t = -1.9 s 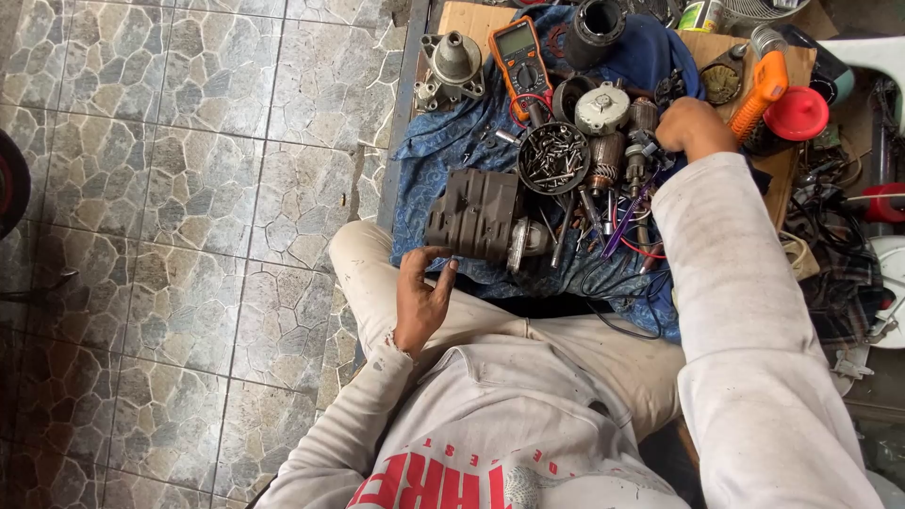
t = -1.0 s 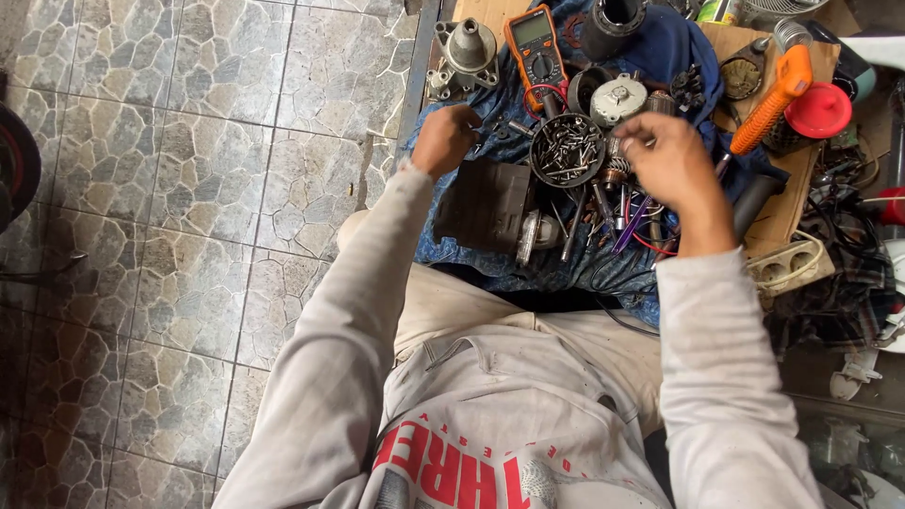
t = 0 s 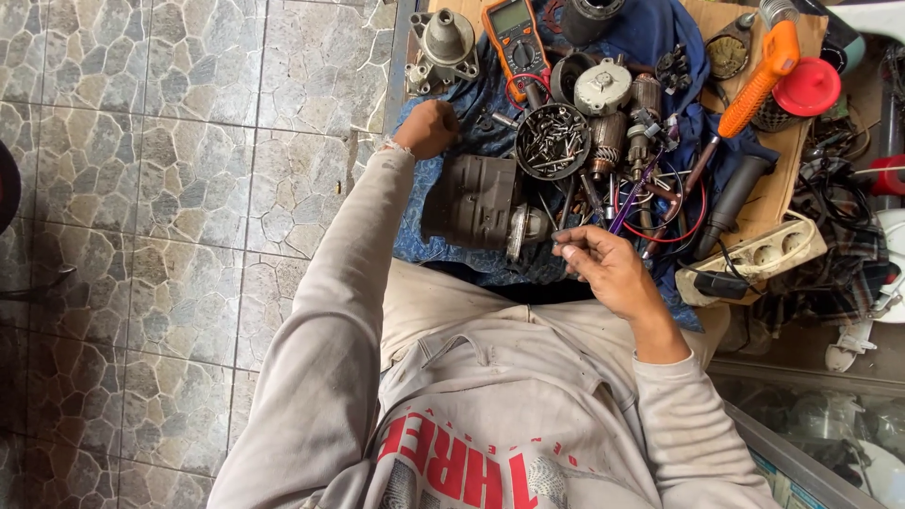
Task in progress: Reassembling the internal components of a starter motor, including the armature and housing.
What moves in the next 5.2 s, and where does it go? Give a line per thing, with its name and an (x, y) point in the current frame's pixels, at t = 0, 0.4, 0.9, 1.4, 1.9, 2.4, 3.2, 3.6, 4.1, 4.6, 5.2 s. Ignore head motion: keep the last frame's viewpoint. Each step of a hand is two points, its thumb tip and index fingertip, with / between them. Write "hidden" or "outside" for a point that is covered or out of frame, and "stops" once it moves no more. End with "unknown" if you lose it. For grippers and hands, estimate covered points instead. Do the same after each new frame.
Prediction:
small dark motor part: (557, 243) (546, 252) (541, 256) (541, 258) (543, 261) (542, 249) (529, 251) (572, 168) (565, 265) (555, 265) (533, 260)
left hand: (455, 136)/(455, 134) (462, 132)/(466, 130) (466, 130)/(458, 125) (452, 133)/(455, 129) (454, 119)/(452, 114) (539, 259)/(539, 248) (529, 242)/(528, 239) (508, 189)/(503, 189) (477, 111)/(481, 104) (467, 124)/(470, 120) (523, 265)/(530, 254)
right hand: (566, 252)/(558, 239) (554, 260)/(546, 248) (551, 263)/(542, 253) (551, 265)/(542, 254) (554, 267)/(545, 257) (544, 254)/(542, 249) (531, 268)/(535, 239) (565, 179)/(572, 161) (565, 279)/(563, 259) (555, 279)/(552, 260) (542, 270)/(543, 256)

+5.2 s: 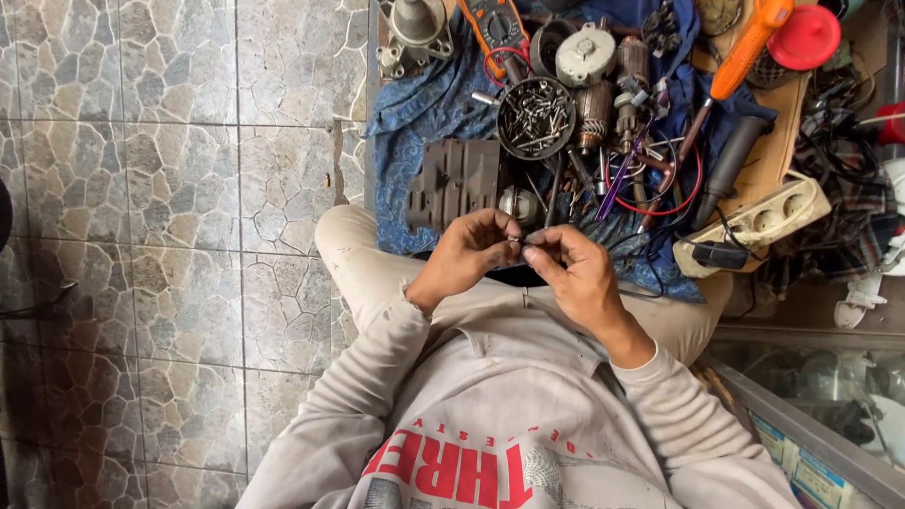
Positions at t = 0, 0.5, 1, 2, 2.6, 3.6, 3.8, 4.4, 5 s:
round black bowl of screws: (536, 117) (536, 117) (536, 117) (536, 117) (536, 117) (536, 117) (536, 117) (478, 62) (442, 83)
small dark motor part: (522, 245) (547, 197) (558, 243) (534, 250) (535, 260) (609, 177) (589, 216) (572, 228) (567, 225)
left hand: (512, 250)/(518, 239) (500, 247)/(505, 238) (536, 226)/(531, 214) (476, 140)/(473, 140) (532, 257)/(529, 268) (522, 214)/(511, 203) (536, 172)/(507, 95) (511, 100)/(454, 13) (462, 112)/(432, 61)
right hand: (531, 254)/(532, 240) (547, 207)/(546, 200) (562, 255)/(559, 237) (538, 263)/(534, 246) (534, 275)/(542, 251) (605, 194)/(606, 176) (588, 229)/(588, 212) (574, 240)/(572, 226) (569, 236)/(567, 222)

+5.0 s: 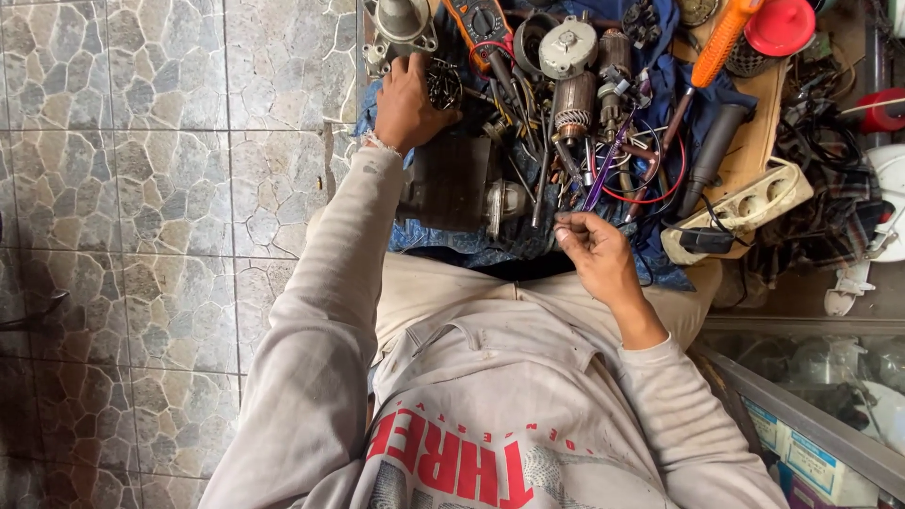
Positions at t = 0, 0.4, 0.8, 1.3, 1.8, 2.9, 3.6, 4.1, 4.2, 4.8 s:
purple toothbrush: (607, 165) (607, 165) (607, 165) (607, 165) (607, 165) (633, 134) (641, 129) (630, 118) (629, 117) (635, 142)
left hand: (453, 114)/(421, 63) (517, 205)/(510, 164) (524, 247)/(519, 206) (529, 220)/(533, 205) (528, 213)/(532, 197) (535, 209)/(536, 202) (530, 226)/(528, 199) (528, 227)/(527, 204) (528, 228)/(526, 204) (516, 219)/(512, 198)
right hand: (560, 236)/(558, 221) (574, 207)/(575, 195) (568, 212)/(572, 201) (585, 205)/(590, 191) (578, 208)/(578, 198) (578, 215)/(582, 208) (577, 210)/(582, 204) (576, 197)/(579, 195) (575, 203)/(576, 194) (621, 160)/(619, 152)

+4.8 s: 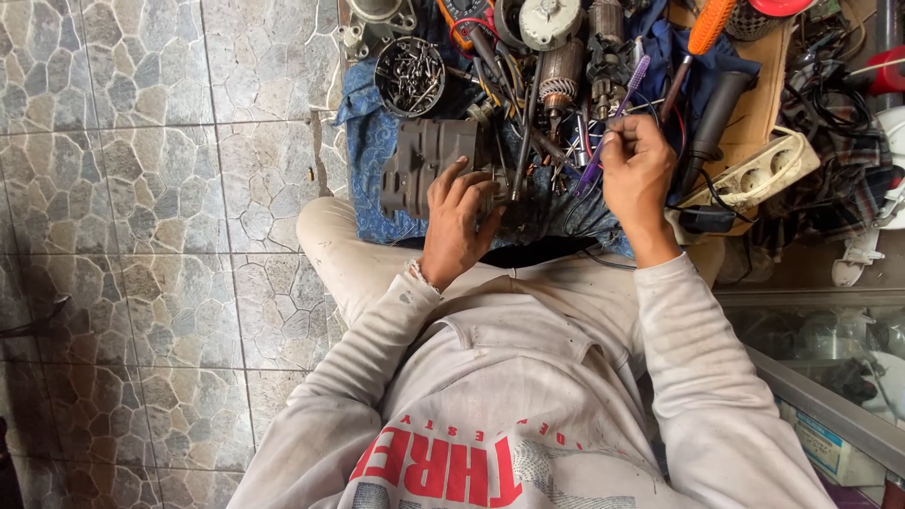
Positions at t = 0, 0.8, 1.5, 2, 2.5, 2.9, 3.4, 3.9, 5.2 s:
silver motor end cap: (549, 21) (538, 19) (598, 35) (573, 209) (608, 204) (629, 168) (612, 162) (584, 158) (528, 115)
dark metal end cap: (509, 17) (509, 17) (509, 17) (523, 6) outside (425, 170) (481, 175) (483, 114) (504, 36)
left hand: (505, 206)/(500, 184) (478, 219)/(471, 195) (471, 190)/(461, 164) (499, 29)/outside (446, 34)/outside (417, 196)/(412, 136) (462, 203)/(463, 138) (480, 129)/(460, 87) (512, 116)/(501, 99)
right hand: (611, 138)/(608, 131) (540, 34)/(549, 17) (599, 68)/(616, 32) (593, 210)/(581, 190) (645, 196)/(611, 173) (676, 155)/(649, 161) (638, 160)/(631, 142) (613, 178)/(617, 157) (557, 194)/(558, 172)

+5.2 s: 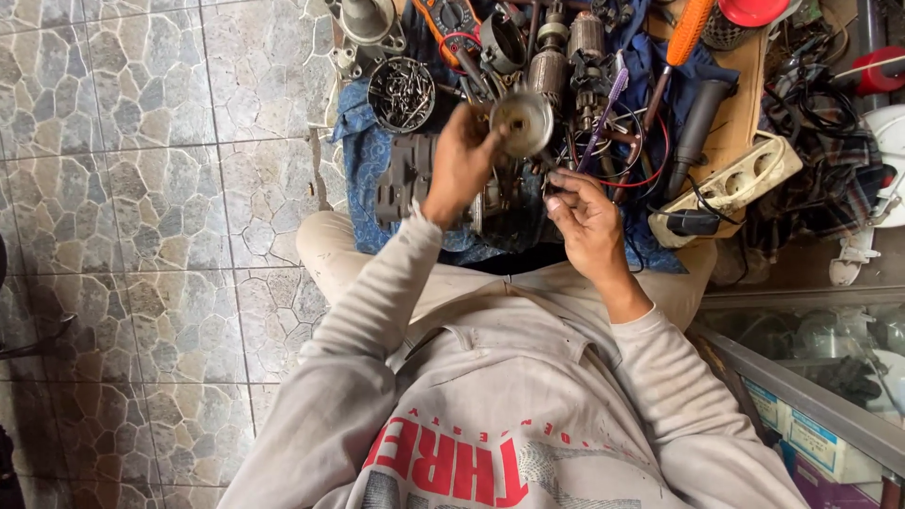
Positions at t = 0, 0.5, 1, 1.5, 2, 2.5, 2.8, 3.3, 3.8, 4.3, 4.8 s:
silver motor end cap: (520, 124) (508, 23) (508, 36) stops
purple toothbrush: (604, 116) (601, 120) (609, 133) (556, 157) (508, 154) (535, 133) (565, 134) (509, 168) (505, 153) (496, 175) (473, 193)
ribbed dark metal cover plate: (409, 178) (409, 178) (409, 178) (409, 178) (409, 178) (409, 178) (409, 178) (429, 177) (415, 181) (411, 185) (409, 188)
left hand: (506, 126)/(495, 109) (500, 51)/(482, 35) (447, 159)/(440, 146) (429, 131)/(428, 122) (454, 194)/(441, 171) (493, 191)/(475, 164) (519, 180)/(505, 153) (479, 218)/(421, 148) (441, 233)/(422, 158) (409, 178)/(382, 149) (394, 175)/(381, 153)
right hand: (551, 201)/(552, 179) (567, 183)/(574, 151) (587, 175)/(594, 161) (565, 205)/(572, 182) (503, 202)/(524, 165) (549, 182)/(548, 156) (583, 180)/(579, 147) (513, 210)/(527, 183) (516, 198)/(525, 163) (506, 215)/(512, 198) (493, 225)/(492, 213)

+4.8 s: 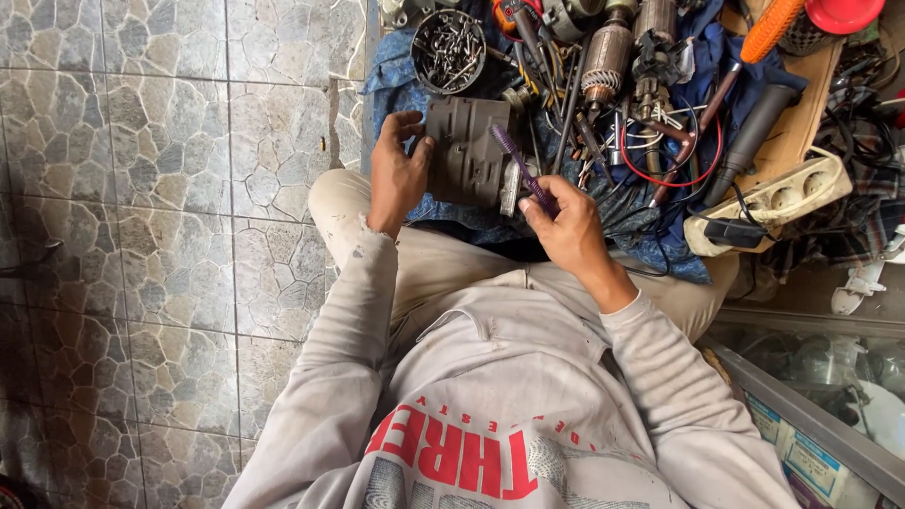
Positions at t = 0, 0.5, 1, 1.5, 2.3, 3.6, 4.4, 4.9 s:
purple toothbrush: (520, 167) (534, 167) (533, 162) (532, 163) (619, 120) (728, 79) (592, 141) (546, 64)
ribbed dark metal cover plate: (465, 150) (463, 150) (465, 149) (463, 149) (496, 103) (649, 75) (632, 64) (632, 64)
left hand: (429, 139)/(418, 114) (423, 128)/(418, 110) (431, 124)/(431, 119) (427, 119)/(433, 126) (433, 109)/(443, 104) (432, 149)/(412, 130) (462, 159)/(421, 123) (461, 164)/(419, 124)
right hand: (526, 205)/(528, 193) (544, 203)/(541, 194) (541, 198)/(540, 191) (540, 202)/(538, 192) (594, 170)/(595, 140) (682, 107)/(690, 91) (605, 179)/(608, 154) (574, 126)/(561, 103)

